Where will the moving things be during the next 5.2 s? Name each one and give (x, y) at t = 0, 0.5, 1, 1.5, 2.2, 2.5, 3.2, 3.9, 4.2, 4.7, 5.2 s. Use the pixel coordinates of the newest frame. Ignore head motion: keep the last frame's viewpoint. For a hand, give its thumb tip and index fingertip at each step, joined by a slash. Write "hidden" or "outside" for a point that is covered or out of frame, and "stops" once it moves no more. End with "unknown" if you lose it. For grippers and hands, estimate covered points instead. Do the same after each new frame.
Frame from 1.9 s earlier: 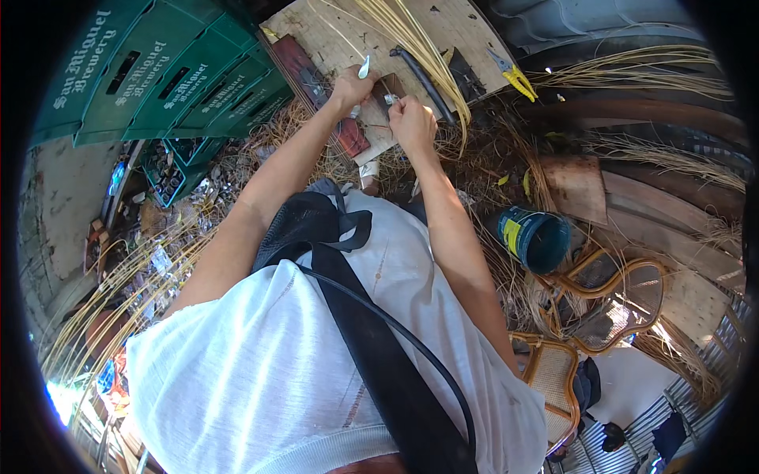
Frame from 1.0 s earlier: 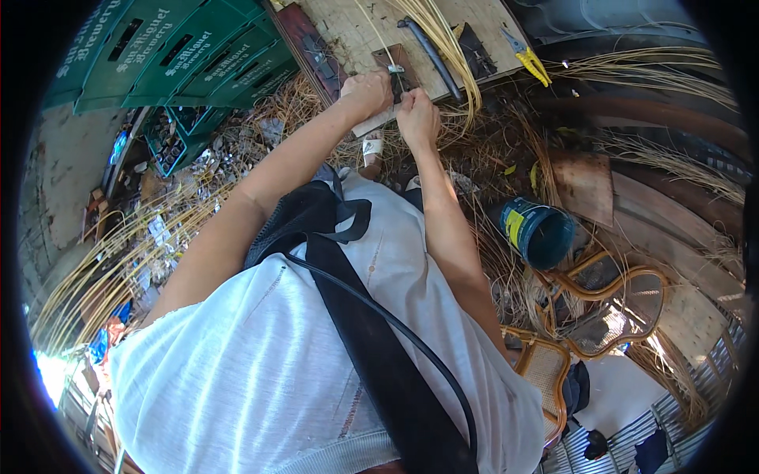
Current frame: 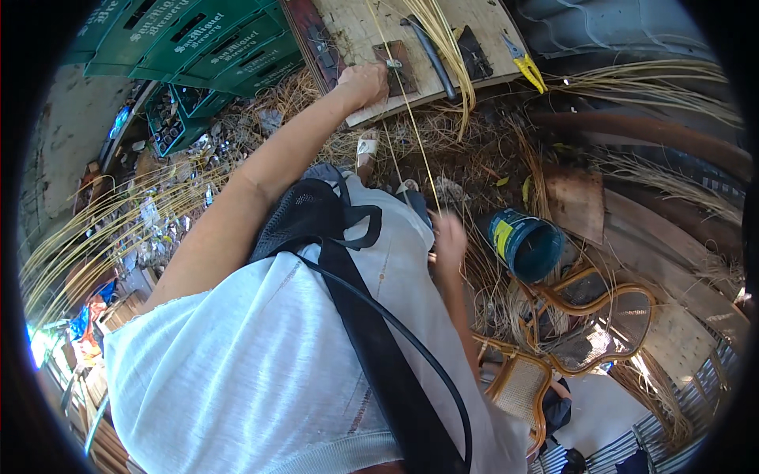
small knife with pale handle: (388, 65) (393, 63) (391, 64) (391, 61) (392, 61) (391, 65) (390, 64) (387, 69) (386, 90) (314, 38) (280, 60)
long thin rattan strip: (413, 121) (405, 80) (420, 142) (405, 86) (403, 77) (423, 148) (416, 115) (472, 164) (415, 137) (416, 116) (416, 130)
left hand: (383, 82)/(375, 78) (389, 74)/(381, 67) (388, 80)/(381, 74) (386, 78)/(377, 73) (386, 73)/(380, 70) (384, 79)/(377, 76) (383, 79)/(375, 72) (399, 80)/(379, 81) (422, 83)/(429, 89) (357, 20)/(359, 16) (321, 30)/(321, 18)
right hand: (442, 219)/(435, 223) (411, 98)/(409, 97) (468, 298)/(464, 301) (413, 104)/(412, 104) (409, 84)/(412, 89) (458, 267)/(452, 267) (432, 151)/(426, 152) (472, 184)/(468, 185) (428, 174)/(427, 174) (462, 208)/(459, 210) (469, 215)/(465, 211)

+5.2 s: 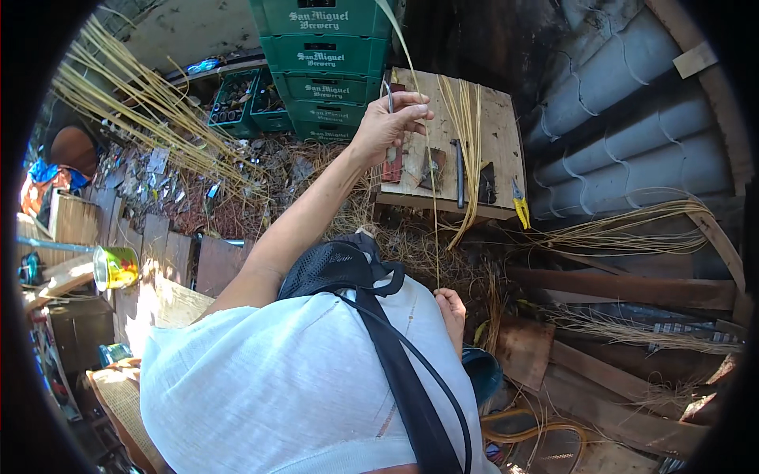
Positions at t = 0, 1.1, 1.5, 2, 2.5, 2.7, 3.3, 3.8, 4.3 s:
small knife with pale handle: (391, 109) (482, 296) (425, 226) (357, 150) (392, 161) (402, 164) (423, 171) stops
long thin rattan strip: (434, 201) (529, 288) (383, 243) (406, 210) (450, 201) (444, 154) (432, 149) (434, 154) (405, 250)
left hand: (424, 107)/(424, 102) (500, 305)/(504, 294) (276, 135)/(270, 140) (364, 172)/(350, 172) (448, 21)/(451, 16) (462, 48)/(466, 44) (422, 172)/(416, 171) (416, 179)/(410, 175) (414, 179)/(410, 173)
right hand: (437, 295)/(435, 292) (613, 280)/(611, 286) (554, 412)/(554, 415) (449, 256)/(448, 253) (445, 290)/(443, 288) (437, 210)/(434, 213) (427, 190)/(428, 195) (427, 191)/(427, 195) (380, 404)/(381, 406)

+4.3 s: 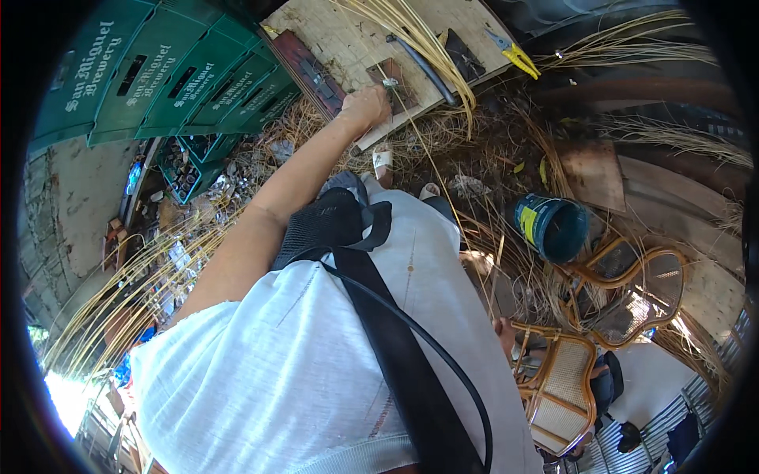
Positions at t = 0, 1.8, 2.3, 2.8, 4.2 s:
small knife with pale handle: (385, 84) hidden hidden hidden (302, 129)
long thin rattan strip: (428, 156) (105, 285) hidden hidden hidden
left hand: (384, 102)/(375, 97) (112, 370)/(109, 353) unknown

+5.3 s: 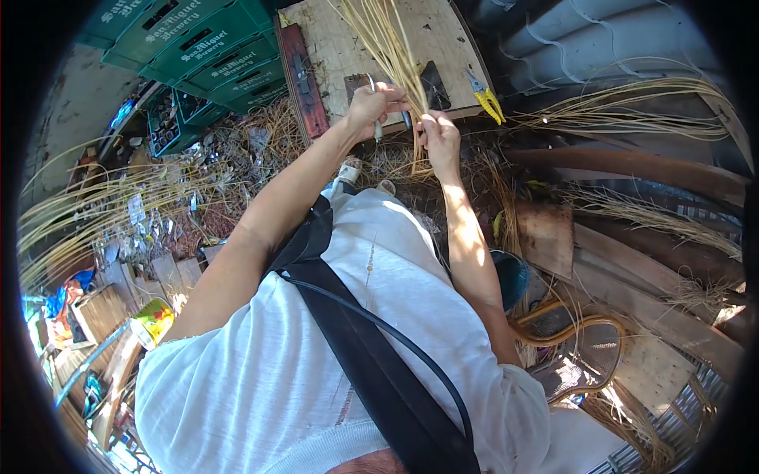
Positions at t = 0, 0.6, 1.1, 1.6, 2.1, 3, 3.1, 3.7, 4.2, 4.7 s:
small knife with pale handle: (376, 107) (314, 51) (328, 100) (297, 101) (342, 115) (355, 96) stops
long thin rattan strip: (412, 101) (323, 26) (356, 115) (325, 117) (373, 138) (362, 85) (363, 89) (363, 85) (361, 86) (371, 135)
bundle of rattan strips: (400, 62) (419, 61) stops
left hand: (398, 91)/(401, 91) (336, 46)/(340, 46) (355, 76)/(357, 80) (324, 85)/(326, 89) (366, 113)/(367, 117) (349, 97)/(344, 100) (354, 104)/(349, 103) (354, 110)/(349, 107) stops
right hand: (428, 116)/(421, 116) (461, 125)/(462, 126) (415, 97)/(418, 93) (366, 96)/(374, 95) (420, 155)/(422, 152) (372, 107)/(376, 114) (370, 117)/(374, 123) (369, 123)/(373, 125) (364, 126)/(369, 126) (380, 167)/(383, 168)

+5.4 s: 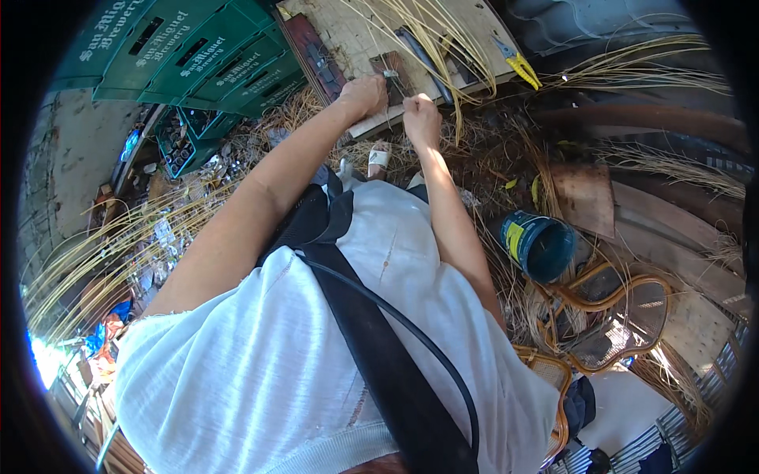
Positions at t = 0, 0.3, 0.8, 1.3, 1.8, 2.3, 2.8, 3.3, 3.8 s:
small knife with pale handle: (384, 76) (386, 83) (387, 79) (388, 83) (384, 83) (400, 95) (510, 120) (717, 252) hidden
long thin rattan strip: (400, 91) (425, 165) (403, 97) (425, 152) (418, 143) (479, 178) (564, 239) (705, 315) (717, 247)
left hand: (384, 90)/(375, 90) (382, 98)/(374, 96) (384, 92)/(376, 89) (384, 98)/(377, 97) (382, 97)/(375, 95) (417, 114)/(407, 114) (380, 133)/(372, 134) (723, 282)/(713, 272) unknown
right hand: (407, 103)/(410, 109) (469, 306)/(469, 304) (408, 114)/(411, 122) (469, 276)/(478, 268) (456, 233)/(456, 233) (520, 253)/(520, 244) (672, 328)/(669, 326) (605, 272)/(611, 214) (691, 290)/(696, 270)

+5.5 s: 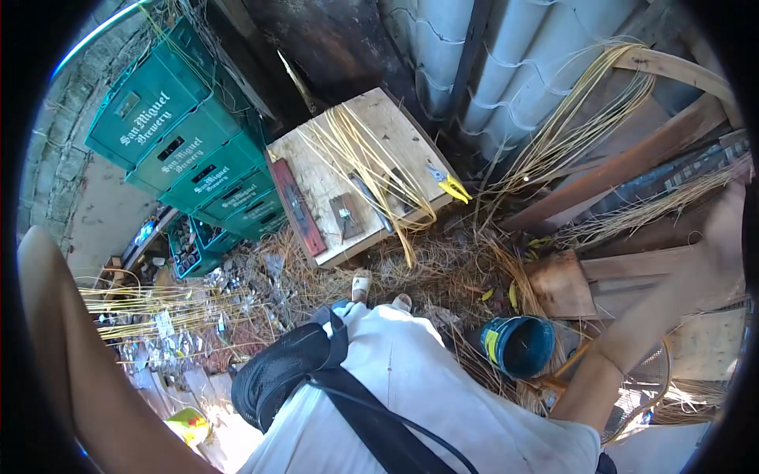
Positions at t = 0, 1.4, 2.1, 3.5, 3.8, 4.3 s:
small knife with pale handle: hidden (361, 182) (304, 201) (351, 218) stops
long thin rattan strip: hidden (395, 216) (323, 216) (344, 197) (360, 236) (367, 236)
left hand: (354, 297)/(351, 299) (381, 185)/(387, 189) (320, 177)/(325, 180) (344, 225)/(341, 225) stops
right hand: (726, 186)/(727, 164) (434, 226)/(443, 215) (434, 207)/(439, 196) (359, 235)/(365, 240) (374, 265)/(377, 265) (380, 270)/(387, 264)

